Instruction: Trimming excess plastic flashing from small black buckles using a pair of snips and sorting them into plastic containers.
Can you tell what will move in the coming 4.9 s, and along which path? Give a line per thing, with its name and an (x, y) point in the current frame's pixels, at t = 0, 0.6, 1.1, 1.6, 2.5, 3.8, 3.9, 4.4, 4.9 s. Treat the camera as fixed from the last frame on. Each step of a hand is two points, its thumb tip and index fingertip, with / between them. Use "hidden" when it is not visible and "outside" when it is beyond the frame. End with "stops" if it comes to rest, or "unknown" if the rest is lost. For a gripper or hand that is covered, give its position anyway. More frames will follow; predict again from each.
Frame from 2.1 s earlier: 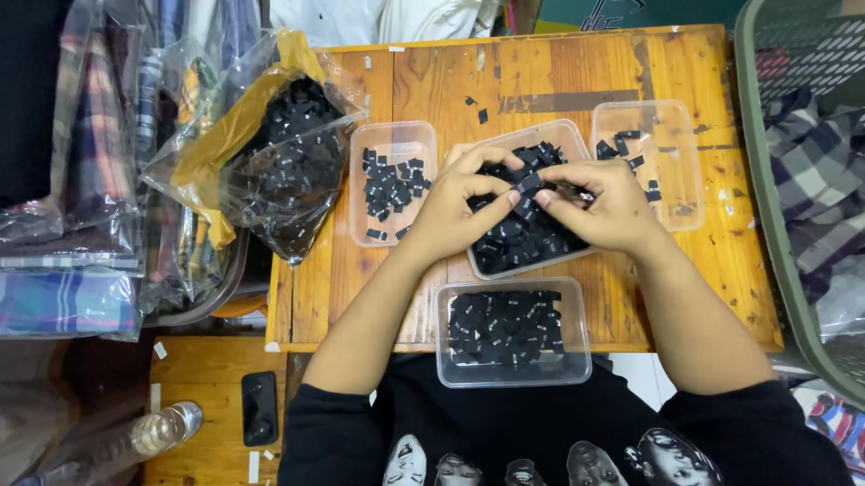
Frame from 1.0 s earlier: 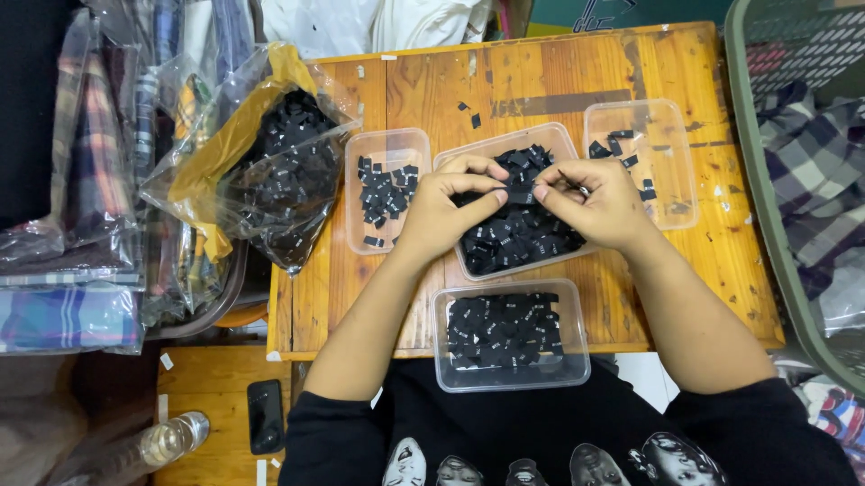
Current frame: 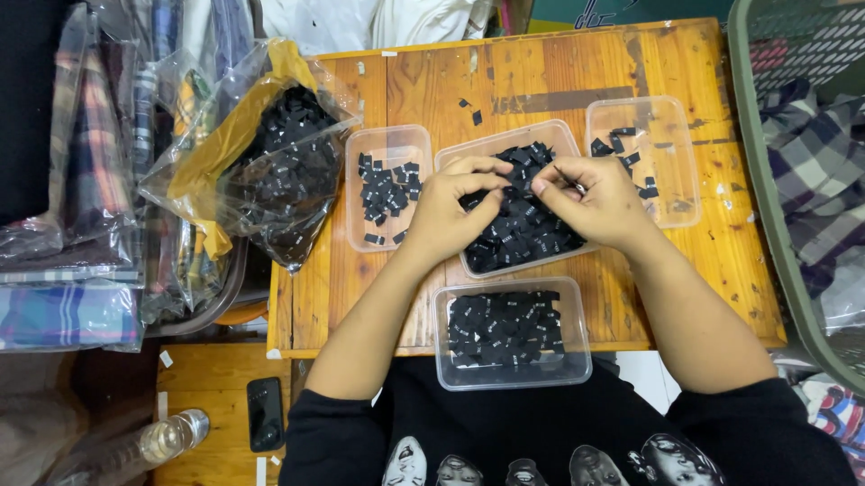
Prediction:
black thread snips: (569, 182) (568, 181) (574, 194) (570, 186) (569, 190) (576, 187) (577, 185) (566, 191) (533, 198)
left hand: (501, 193)/(511, 191) (471, 221)/(467, 212) (506, 198)/(505, 203) (507, 202)/(505, 198) (501, 205)/(500, 181) (513, 202)/(512, 199) (509, 189)/(512, 194) (514, 197)/(518, 190) (508, 189)/(511, 185)
right hand: (539, 185)/(536, 196) (533, 189)/(531, 186) (528, 205)/(529, 190) (538, 188)/(528, 190) (540, 185)/(521, 168) (536, 187)/(531, 189) (540, 184)/(532, 186) (578, 168)/(527, 182) (540, 187)/(522, 216)

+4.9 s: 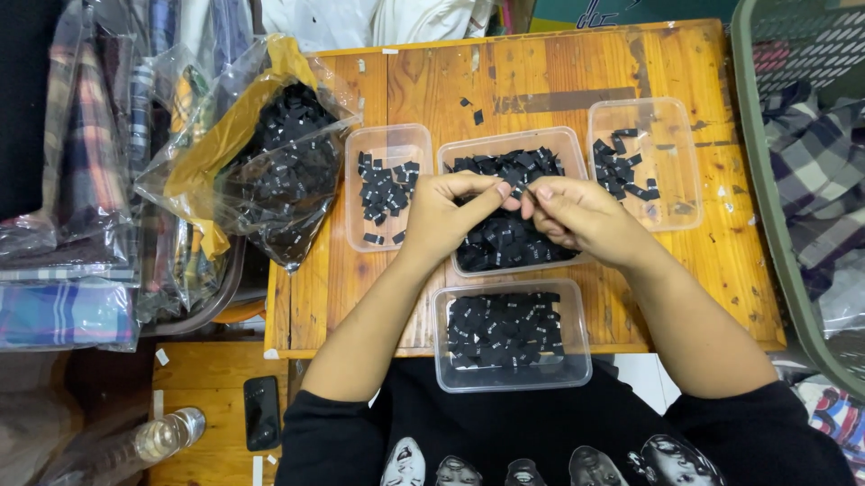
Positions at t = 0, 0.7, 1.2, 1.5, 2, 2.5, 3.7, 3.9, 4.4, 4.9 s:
left hand: (510, 188)/(513, 184) (511, 193)/(517, 188) (512, 194)/(518, 189) (510, 195)/(517, 190) (510, 195)/(516, 192) (514, 199)/(519, 199) stops

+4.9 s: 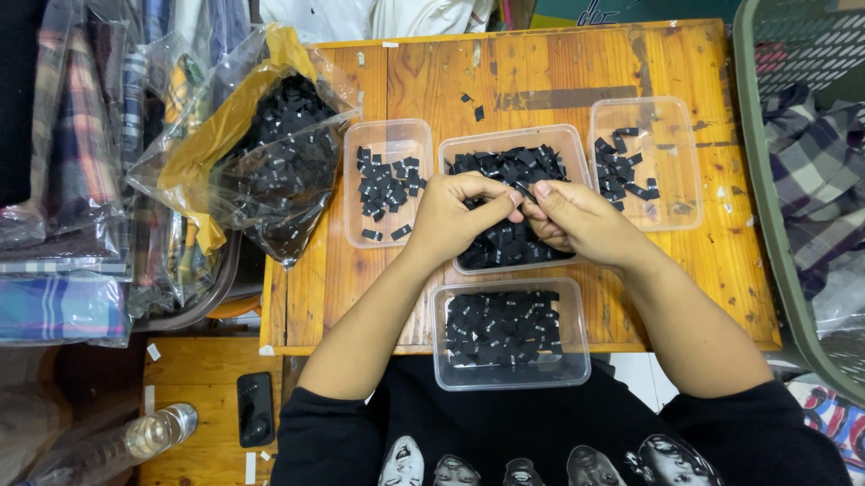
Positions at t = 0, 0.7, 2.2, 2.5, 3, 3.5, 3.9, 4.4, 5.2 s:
black thread snips: (532, 197) (558, 194) (565, 179) (566, 179) (561, 178) (550, 192) (543, 204) stops
small black piece: (522, 196) (529, 194) (525, 190) (524, 190) (524, 191) (516, 171) (524, 175) stops
left hand: (518, 198)/(523, 198) (521, 196)/(527, 181) (513, 192)/(517, 183) (512, 192)/(516, 185) (518, 196)/(516, 190) (507, 179)/(509, 168) (519, 185)/(517, 170) (520, 189)/(517, 170) (518, 187)/(522, 178)
right hand: (538, 179)/(538, 219) (514, 206)/(514, 192) (534, 190)/(530, 186) (532, 190)/(528, 185) (530, 191)/(526, 184) (559, 169)/(523, 205) (544, 179)/(527, 217) stops

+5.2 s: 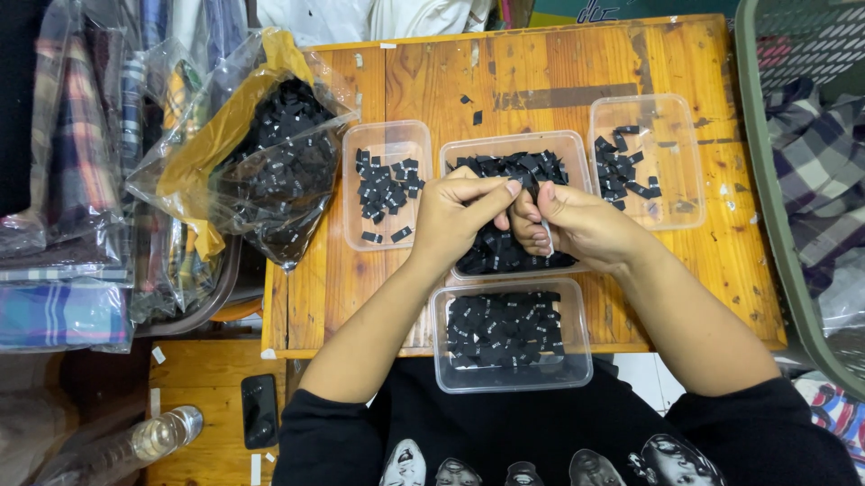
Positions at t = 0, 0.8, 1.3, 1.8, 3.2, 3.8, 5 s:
black thread snips: (539, 207) (539, 205) (538, 203) (538, 204) (572, 175) (561, 188) (536, 205)
right hand: (538, 177)/(531, 219) (541, 177)/(534, 218) (542, 176)/(537, 218) (540, 176)/(533, 218) (535, 181)/(530, 171) (558, 163)/(529, 181) (536, 177)/(535, 220)

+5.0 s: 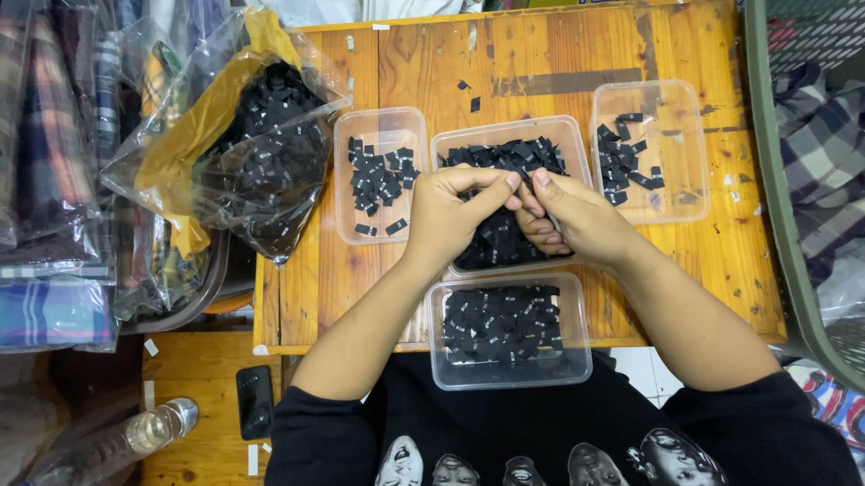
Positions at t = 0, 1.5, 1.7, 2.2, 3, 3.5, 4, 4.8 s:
black thread snips: (538, 197) (538, 196) (539, 196) (538, 195) (571, 166) (570, 165) (557, 180) (560, 182)
small black piece: (520, 177) (521, 180) (521, 181) (522, 182) (522, 188) (527, 186) (408, 145) hidden
left hand: (515, 180)/(521, 177) (519, 182)/(525, 179) (519, 182)/(526, 178) (524, 184)/(529, 177) (515, 185)/(523, 186) (514, 190)/(525, 181) (398, 144)/(400, 146) (502, 239)/(497, 191)
right hand: (539, 168)/(536, 213) (541, 169)/(538, 214) (541, 168)/(539, 215) (541, 168)/(540, 215) (546, 167)/(531, 171) (535, 176)/(531, 170) (530, 187)/(519, 188) (534, 185)/(521, 194)

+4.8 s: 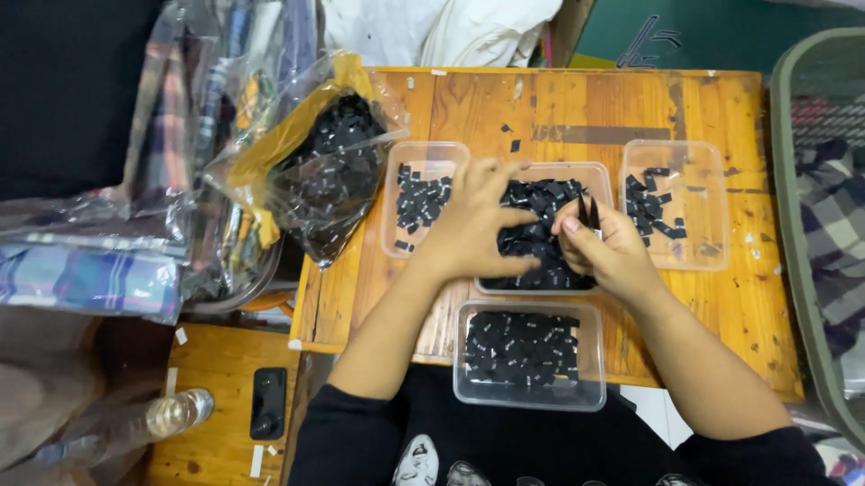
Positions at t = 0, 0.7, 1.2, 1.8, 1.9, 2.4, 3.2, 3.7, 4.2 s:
left hand: (533, 265)/(531, 222) (531, 235)/(527, 239) (531, 244)/(527, 242) (534, 237)/(537, 240) (533, 235)/(536, 240) (554, 231)/(555, 215) (543, 212)/(542, 194) (539, 212)/(544, 209) (550, 227)/(552, 211)
right hand: (567, 219)/(554, 226) (572, 206)/(555, 215) (550, 225)/(545, 217) (563, 218)/(557, 215) (571, 210)/(564, 207) (563, 209)/(558, 206) (547, 227)/(550, 218) (566, 217)/(562, 216) (561, 218)/(558, 221)

